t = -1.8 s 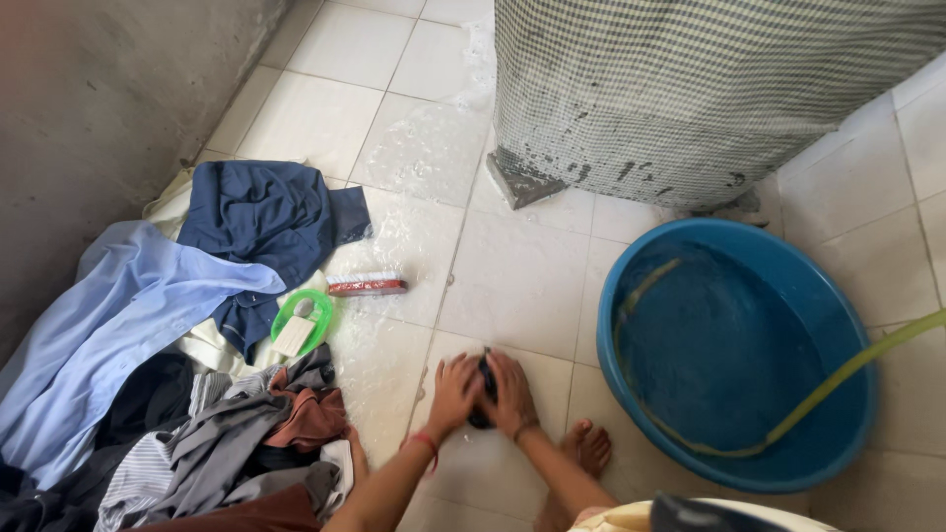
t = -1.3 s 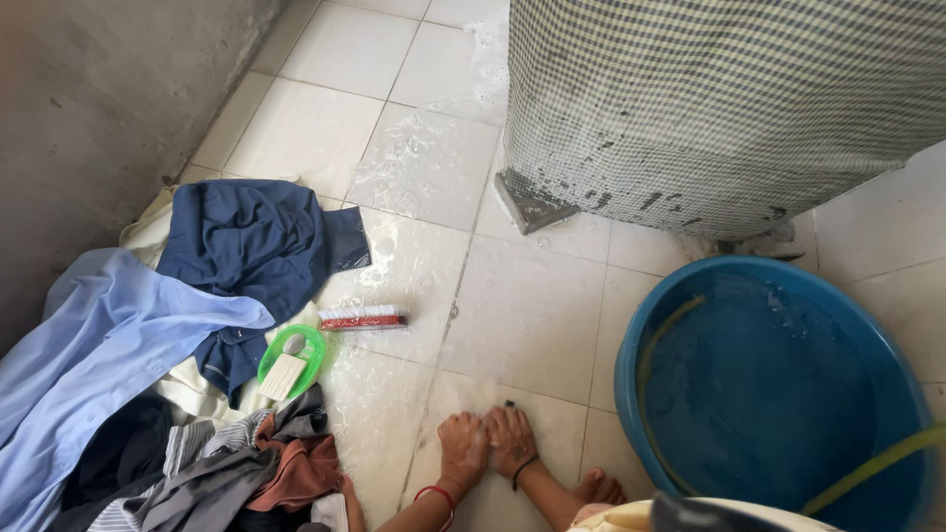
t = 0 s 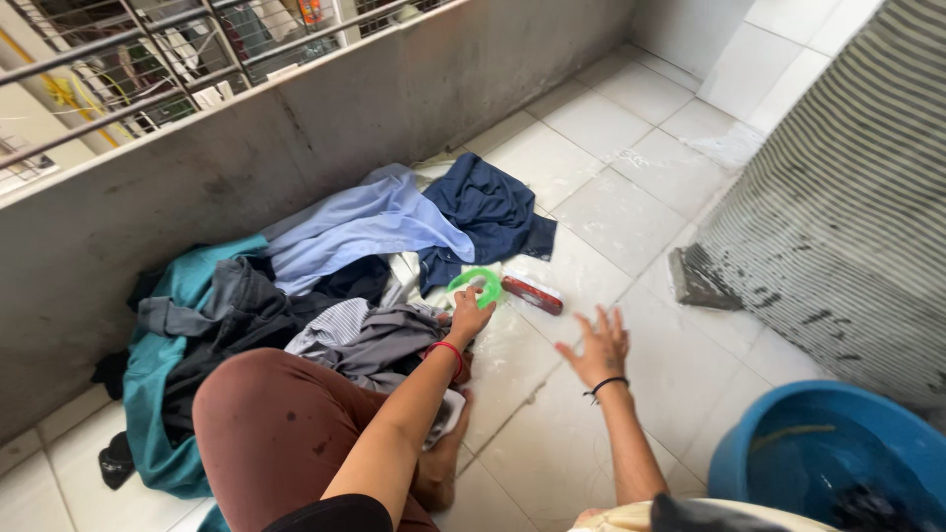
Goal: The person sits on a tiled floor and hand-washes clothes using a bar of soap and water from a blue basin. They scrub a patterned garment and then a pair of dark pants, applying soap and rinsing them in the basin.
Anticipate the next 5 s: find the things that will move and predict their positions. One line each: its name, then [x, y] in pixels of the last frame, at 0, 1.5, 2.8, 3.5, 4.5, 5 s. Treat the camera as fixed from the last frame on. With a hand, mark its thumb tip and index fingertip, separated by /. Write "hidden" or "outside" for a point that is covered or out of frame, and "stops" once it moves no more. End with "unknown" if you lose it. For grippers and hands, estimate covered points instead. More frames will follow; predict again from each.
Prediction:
navy blue pants: [482, 211] [482, 211] [710, 284] [610, 399] [616, 401] [618, 399]
red scrub brush: [532, 294] [522, 269] [525, 484] stops
left hand: [498, 299]/[481, 282] [438, 245]/[436, 237] [782, 222]/[765, 216] [569, 368]/[576, 414] [598, 395]/[597, 399] [588, 377]/[609, 384]
right hand: [557, 348]/[576, 317] [529, 289]/[536, 259] [764, 332]/[793, 333] [672, 397]/[662, 379] [687, 405]/[704, 380] [703, 393]/[715, 381]

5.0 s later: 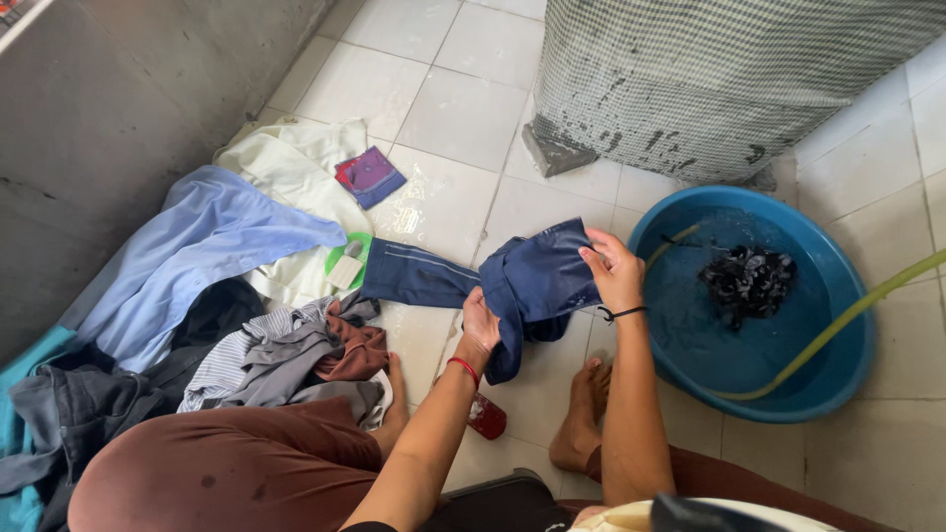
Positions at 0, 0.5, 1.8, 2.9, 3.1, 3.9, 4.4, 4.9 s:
navy blue pants: [525, 284] [522, 288] [543, 272] [537, 285] [528, 289] [499, 307] [457, 302] [484, 352]
small white folded paper: hidden hidden hidden [489, 279] [488, 278] [131, 254] hidden hidden
left hand: [489, 282]/[509, 278] [509, 296]/[526, 289] [560, 258]/[578, 249] [465, 271]/[477, 280] [465, 270]/[475, 278] [116, 263]/[107, 258] outside outside
right hand: [583, 249]/[588, 232] [558, 251]/[564, 245] [588, 233]/[598, 228] [628, 226]/[635, 226] [576, 236]/[580, 232] [517, 203]/[524, 219] [469, 196]/[476, 199] [491, 237]/[501, 232]

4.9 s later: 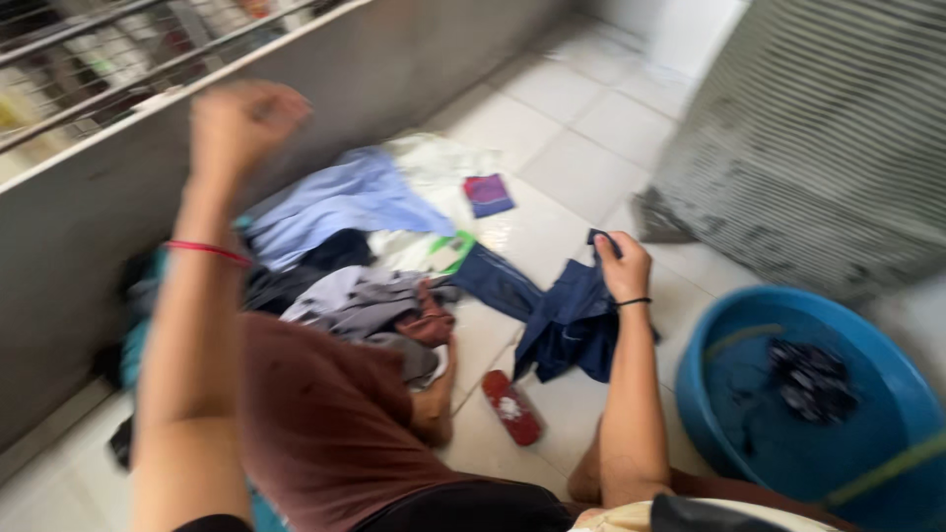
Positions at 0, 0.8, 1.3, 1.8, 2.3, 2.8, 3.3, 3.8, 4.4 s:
navy blue pants: [569, 318] [556, 308] [564, 303] [603, 285] [616, 252] [622, 266] [627, 263] [622, 272] [618, 287]
left hand: [285, 119]/[283, 112] [541, 294]/[532, 262] [549, 265]/[546, 250] [545, 207]/[561, 196] [571, 221]/[562, 241] [587, 277]/[587, 290] [616, 289]/[620, 283] [625, 316]/[610, 327] [631, 317]/[641, 301]
right hand: [600, 237]/[607, 239] [601, 301]/[606, 292] [581, 293]/[576, 269] [633, 243]/[633, 249] [642, 185]/[649, 180] [656, 195]/[663, 196] [672, 205]/[679, 204] [661, 215]/[668, 213] [646, 349]/[637, 341]

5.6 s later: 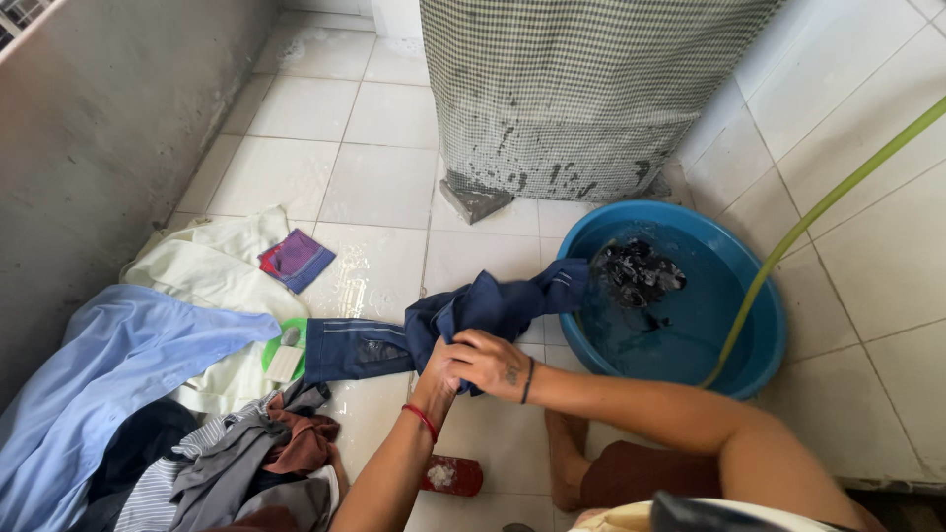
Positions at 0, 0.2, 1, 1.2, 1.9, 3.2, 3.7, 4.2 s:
navy blue pants: [476, 315] [461, 320] [447, 332] [449, 329] [453, 329] [463, 330] [424, 328] [412, 334]
left hand: [478, 331]/[482, 324] [469, 330]/[473, 319] [464, 338]/[443, 299] [461, 336]/[441, 299] [448, 328]/[452, 319] [396, 320]/[399, 312] [366, 271]/[340, 284] [328, 285]/[307, 296]
right hand: [461, 372]/[450, 367] [426, 415]/[421, 416] [476, 276]/[473, 281] [477, 268]/[477, 271] [493, 248]/[499, 248] [507, 285]/[523, 278] [510, 285]/[500, 239] [512, 265]/[512, 249]

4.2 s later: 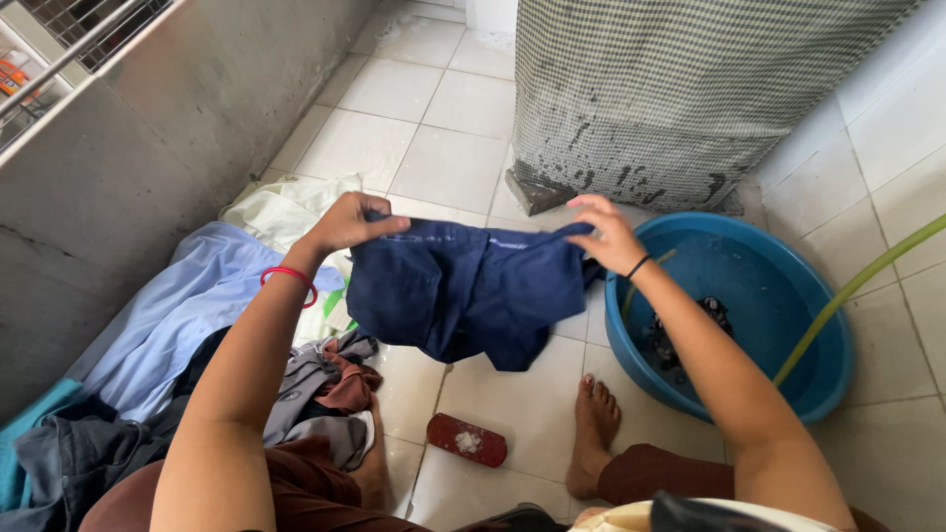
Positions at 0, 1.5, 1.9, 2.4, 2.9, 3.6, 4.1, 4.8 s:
navy blue pants: [466, 288] [502, 57] [469, 291] [469, 274] [470, 260] [466, 278] [468, 274] [466, 290]
left hand: [403, 229]/[381, 237] [306, 106]/[308, 96] [397, 388]/[395, 386] [450, 364]/[454, 338] [483, 278]/[485, 265] [427, 308]/[428, 306] [473, 350]/[472, 309] [497, 377]/[504, 340]

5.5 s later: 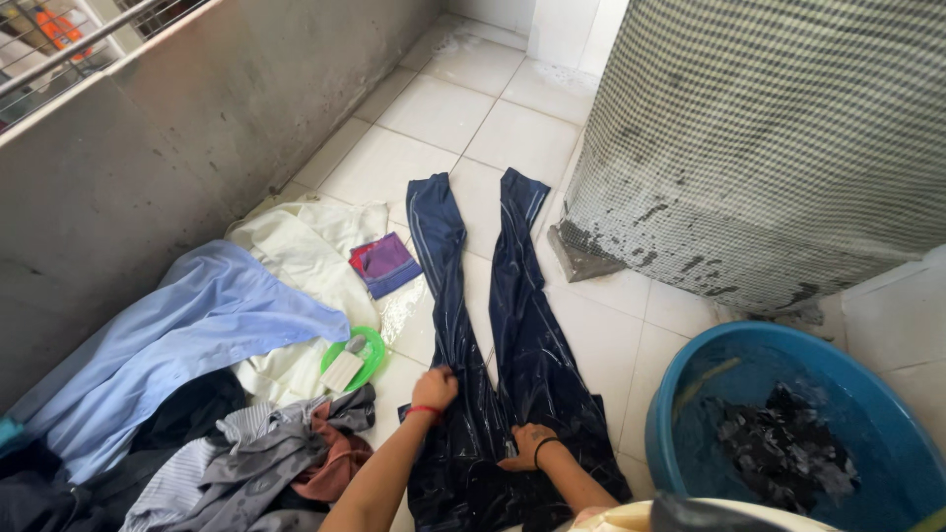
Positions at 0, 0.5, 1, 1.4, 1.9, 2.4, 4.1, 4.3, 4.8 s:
navy blue pants: [503, 392] [501, 398] [516, 428] [522, 465] [531, 411] [527, 457] [514, 526] [511, 498] [506, 442]
left hand: [452, 374]/[450, 371] [460, 372]/[460, 349] [478, 497]/[489, 488] [467, 398]/[464, 394] [474, 347]/[477, 342] [490, 318]/[501, 311] [442, 450]/[462, 435] outside [471, 298]/[486, 249]
right hand: [499, 467]/[521, 437] [491, 453]/[516, 458] [471, 429]/[490, 406] [430, 518]/[441, 468] [506, 411]/[503, 408] [565, 343]/[561, 314] [536, 472]/[541, 461] outside [684, 291]/[698, 279]

